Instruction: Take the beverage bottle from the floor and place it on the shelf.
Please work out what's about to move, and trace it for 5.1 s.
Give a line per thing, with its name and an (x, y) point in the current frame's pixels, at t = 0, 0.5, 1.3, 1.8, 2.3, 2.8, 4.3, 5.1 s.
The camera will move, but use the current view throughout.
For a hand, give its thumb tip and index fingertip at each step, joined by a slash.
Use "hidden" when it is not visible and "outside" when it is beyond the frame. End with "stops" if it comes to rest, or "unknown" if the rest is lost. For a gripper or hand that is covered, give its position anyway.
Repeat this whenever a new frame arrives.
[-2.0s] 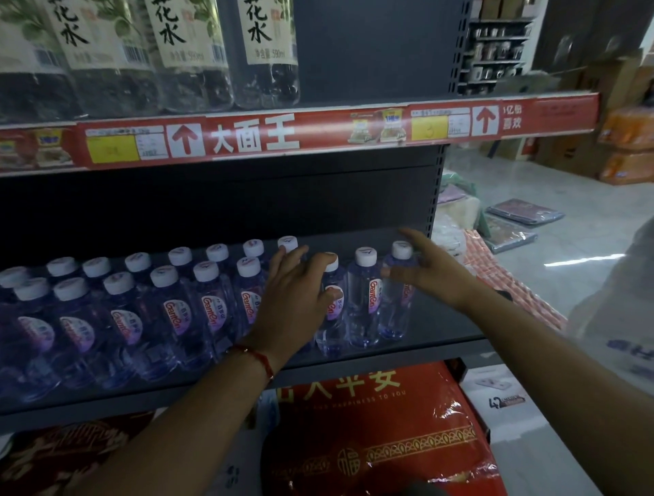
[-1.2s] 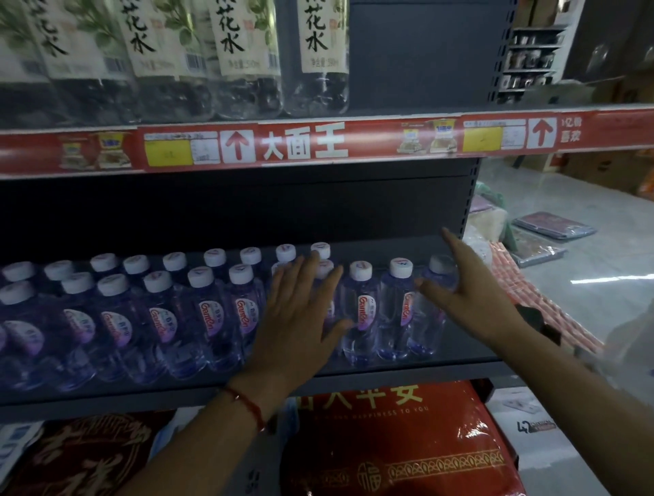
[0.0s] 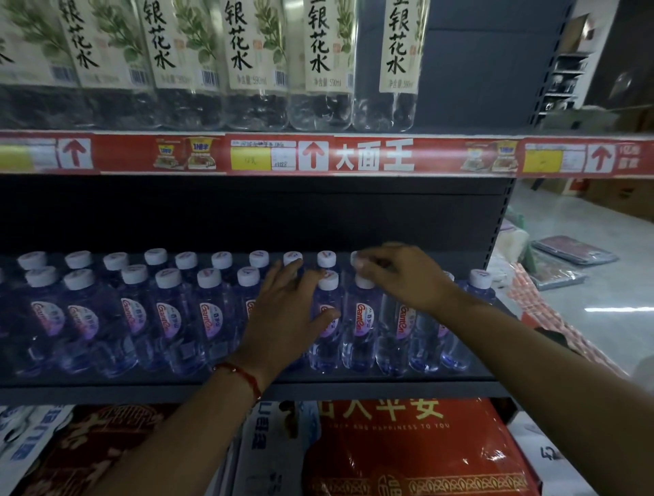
left hand: (339, 306)/(324, 264) (337, 308)/(322, 269) (337, 308)/(322, 267) (284, 304)/(274, 260) (262, 293)/(262, 252) (260, 288)/(262, 261) (185, 306)/(177, 257) (186, 306)/(174, 253)
right hand: (356, 263)/(356, 257) (349, 269)/(348, 259) (320, 263)/(316, 261) (319, 291)/(315, 270) (295, 294)/(290, 267) (276, 290)/(288, 288) (231, 285)/(231, 283) (201, 291)/(205, 275)

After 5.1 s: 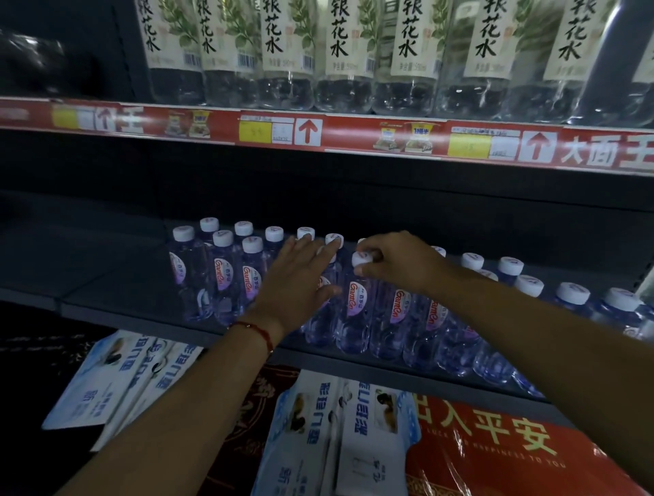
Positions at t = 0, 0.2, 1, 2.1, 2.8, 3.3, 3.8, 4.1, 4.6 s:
left hand: (339, 283)/(335, 232) (307, 268)/(301, 225) (257, 277)/(261, 231) (227, 268)/(228, 228) (205, 289)/(188, 248) (205, 292)/(189, 257) (242, 260)/(232, 215) (277, 283)/(277, 228) (282, 297)/(283, 236)
right hand: (356, 270)/(356, 257) (348, 265)/(348, 245) (281, 253)/(291, 251) (243, 268)/(235, 241) (241, 267)/(234, 234) (241, 267)/(237, 231) (248, 246)/(244, 219) (309, 260)/(310, 252) (345, 288)/(323, 244)

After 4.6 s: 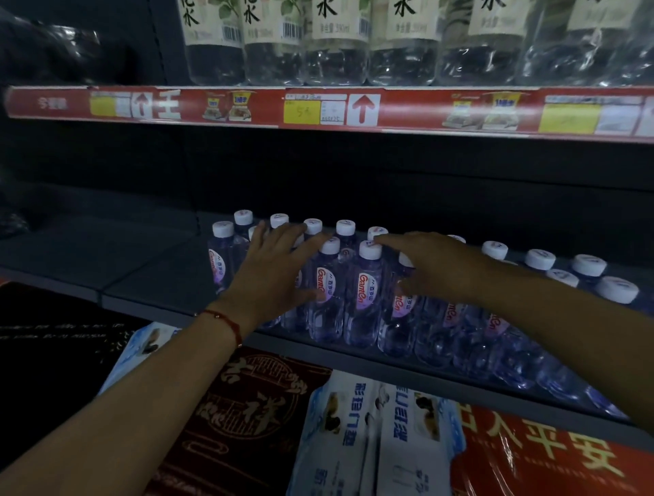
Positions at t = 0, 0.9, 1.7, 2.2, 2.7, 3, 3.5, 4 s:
left hand: (322, 295)/(324, 230) (378, 295)/(378, 232) (392, 286)/(381, 221) (470, 315)/(460, 248) (460, 314)/(455, 251) (460, 311)/(454, 250) (503, 312)/(467, 244) (555, 333)/(546, 253)
right hand: (393, 287)/(367, 238) (400, 290)/(396, 256) (417, 272)/(409, 242) (482, 255)/(481, 255) (456, 237)/(452, 225) (449, 253)/(441, 248) (529, 264)/(531, 264) (534, 256)/(527, 251)

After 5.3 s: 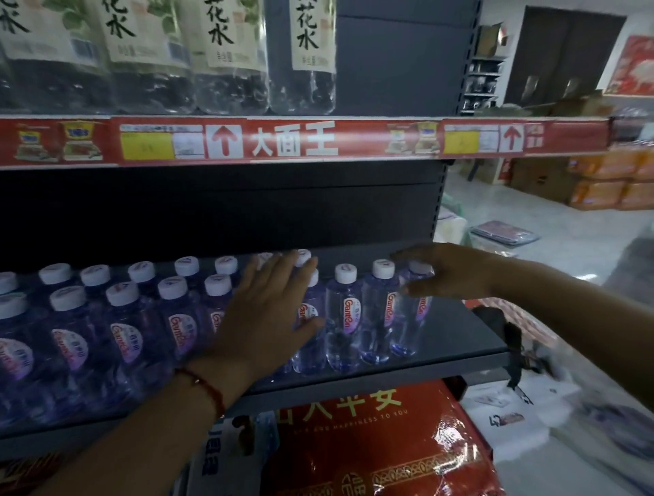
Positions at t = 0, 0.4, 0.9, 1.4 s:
small clear water bottle with white cap: (412, 309) (412, 291) (332, 293) (339, 284)
left hand: (322, 313)/(307, 256) (340, 327)/(332, 266) (353, 323)/(336, 261) (353, 308)/(339, 250)
right hand: (401, 288)/(390, 257) (416, 261)/(412, 251) (338, 259)/(333, 260) (341, 248)/(336, 239)

